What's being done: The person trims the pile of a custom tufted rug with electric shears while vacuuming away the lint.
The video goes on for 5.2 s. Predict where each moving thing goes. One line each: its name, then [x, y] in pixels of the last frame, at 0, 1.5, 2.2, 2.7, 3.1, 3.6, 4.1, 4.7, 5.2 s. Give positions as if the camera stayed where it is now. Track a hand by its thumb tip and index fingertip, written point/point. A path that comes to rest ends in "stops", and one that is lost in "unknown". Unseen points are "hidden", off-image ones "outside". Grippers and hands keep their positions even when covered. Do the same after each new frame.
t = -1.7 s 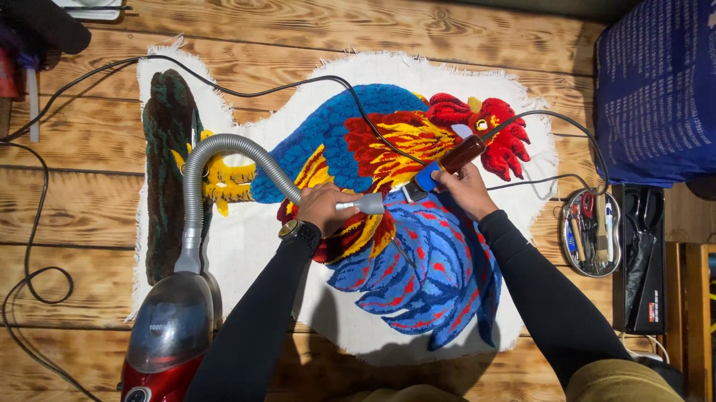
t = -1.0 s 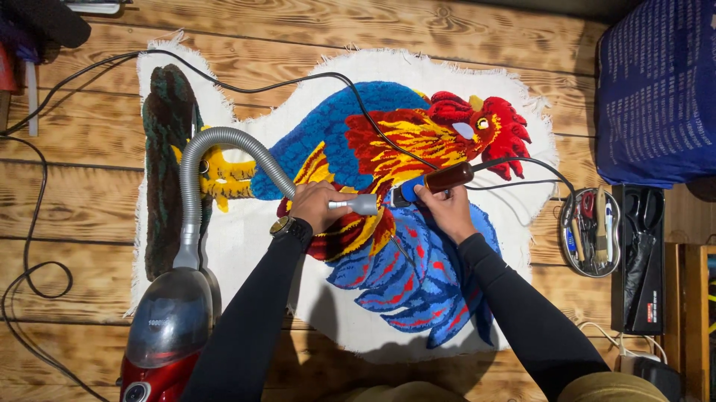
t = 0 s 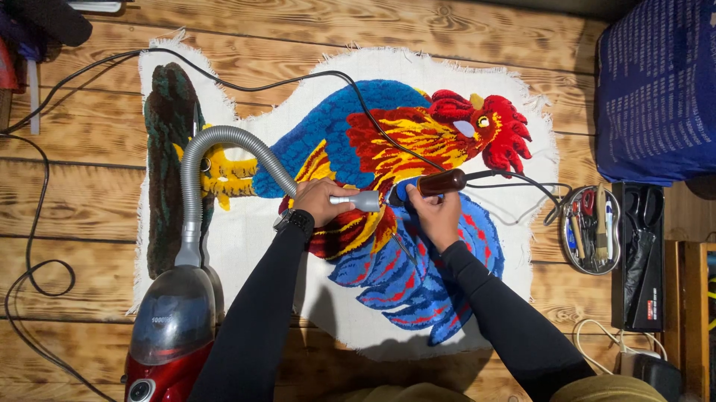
blue and maroon electric shears: [426, 186] [425, 186] [446, 191] [448, 174] [423, 165] [421, 164] [418, 162] [414, 161] [408, 159]
grey vacuum hose with nozzle: [252, 143] [252, 144] [255, 143] [248, 141] [238, 149] [237, 150] [234, 149] stops
left hand: [354, 207]/[357, 194] [354, 206]/[358, 194] [359, 201]/[361, 188] [350, 217]/[355, 204] stops
right hand: [411, 188]/[421, 186] [409, 187]/[419, 185] [440, 186]/[442, 185] [435, 171]/[442, 165] [411, 169]/[415, 162] [410, 167]/[413, 161] [410, 164]/[412, 158] [404, 165]/[406, 158] [399, 165]/[399, 163]

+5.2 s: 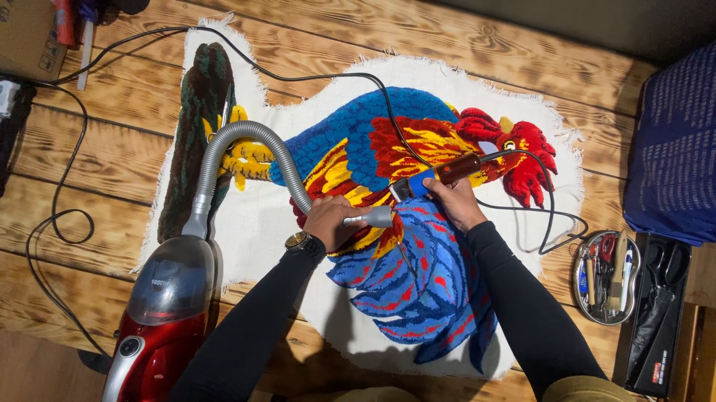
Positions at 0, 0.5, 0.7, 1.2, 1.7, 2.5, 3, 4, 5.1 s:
blue and maroon electric shears: [436, 176] [435, 175] [432, 174] [422, 177] [481, 184] [505, 201] [512, 206] [486, 216] [481, 217]
grey vacuum hose with nozzle: [270, 137] [265, 137] [264, 136] [263, 136] [282, 133] [283, 130] [286, 131] [284, 146] [283, 153]
left hand: [364, 224]/[370, 210] [355, 227]/[360, 211] [354, 227]/[359, 212] [354, 227]/[358, 213] [391, 203]/[398, 191] [371, 212]/[384, 203] [373, 205]/[383, 196] [382, 220]/[387, 205] [385, 225]/[389, 211]
right hand: [426, 181]/[427, 179] [425, 180]/[429, 175] [421, 179]/[424, 175] [412, 184]/[416, 180] [479, 174]/[475, 182] [493, 200]/[500, 198] [501, 204]/[510, 201] [475, 214]/[481, 212] [469, 217]/[480, 212]

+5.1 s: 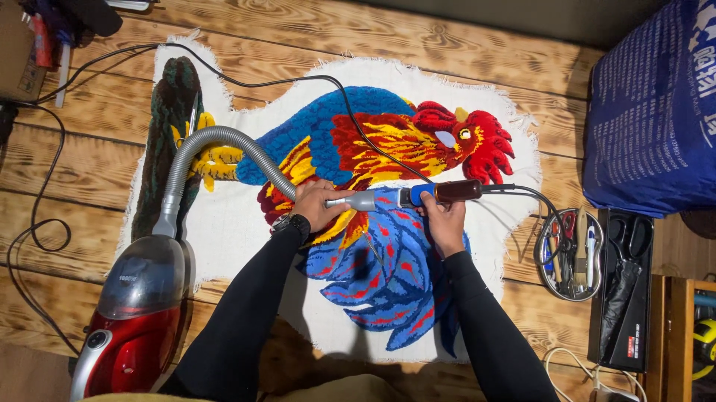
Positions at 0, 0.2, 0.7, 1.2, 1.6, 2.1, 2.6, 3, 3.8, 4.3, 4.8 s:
blue and maroon electric shears: [437, 193] [436, 193] [441, 191] [431, 190] [426, 189] [428, 189] [421, 187] [428, 189] [408, 187] [420, 195] [409, 193]
grey vacuum hose with nozzle: [244, 143] [244, 143] [245, 144] [244, 143] [244, 142] [244, 142] [239, 141] [233, 139] stops
left hand: [348, 207]/[351, 194] [347, 207]/[351, 194] [349, 207]/[352, 194] [348, 207]/[352, 194] [348, 207]/[352, 194] [348, 206]/[351, 193] [341, 208]/[346, 194] [330, 206]/[335, 193] stops
right hand: [425, 194]/[437, 188] [424, 192]/[435, 187] [429, 191]/[438, 186] [419, 191]/[430, 186] [414, 190]/[423, 184] [417, 190]/[427, 185] [409, 187]/[420, 181] [417, 189]/[424, 186] [396, 188]/[408, 182] [408, 197]/[419, 188] [397, 195]/[407, 190]

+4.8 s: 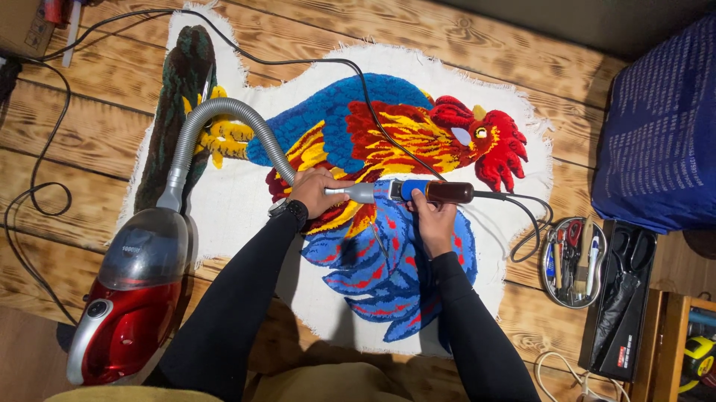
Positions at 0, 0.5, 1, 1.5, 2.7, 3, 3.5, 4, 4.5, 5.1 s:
blue and maroon electric shears: [428, 191] [431, 187] [452, 209] [436, 210] [427, 207] [429, 209] [426, 212] stops
right hand: [416, 192]/[427, 188] [418, 187]/[423, 183] [441, 207]/[452, 196] [420, 213]/[435, 197] [413, 209]/[427, 196] [415, 211]/[429, 196] [411, 214]/[426, 199] stops

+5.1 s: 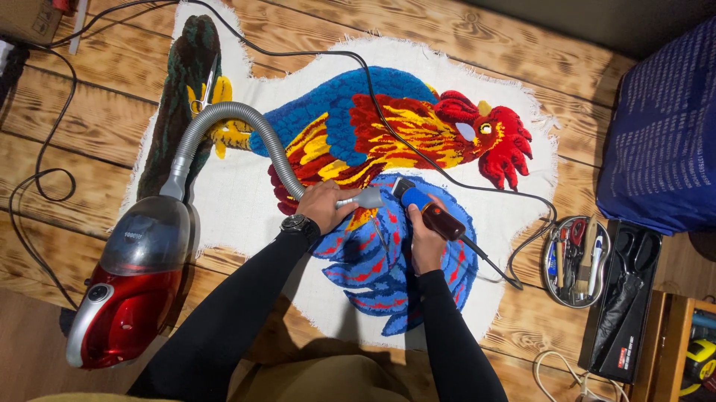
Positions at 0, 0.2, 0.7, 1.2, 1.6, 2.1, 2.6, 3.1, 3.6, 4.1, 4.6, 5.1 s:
blue and maroon electric shears: [426, 207] [425, 205] [460, 224] [446, 216] [443, 213] [439, 215] [436, 214] [440, 213] [436, 211] [438, 212] [436, 209] [434, 208]
grey vacuum hose with nozzle: [257, 121] [257, 121] [276, 118] [272, 107] stops
left hand: [356, 206]/[358, 190] [356, 206]/[358, 191] [380, 201]/[387, 189] [357, 196]/[366, 184] stops
right hand: [412, 209]/[428, 195] [411, 207]/[427, 193] [455, 212]/[456, 215] [431, 208]/[438, 211] [428, 204]/[435, 208] [425, 206]/[433, 208] [422, 206]/[430, 210] [426, 205]/[430, 209] [423, 204]/[431, 204] [424, 204]/[430, 205] [422, 202]/[425, 204] [420, 200]/[422, 202]

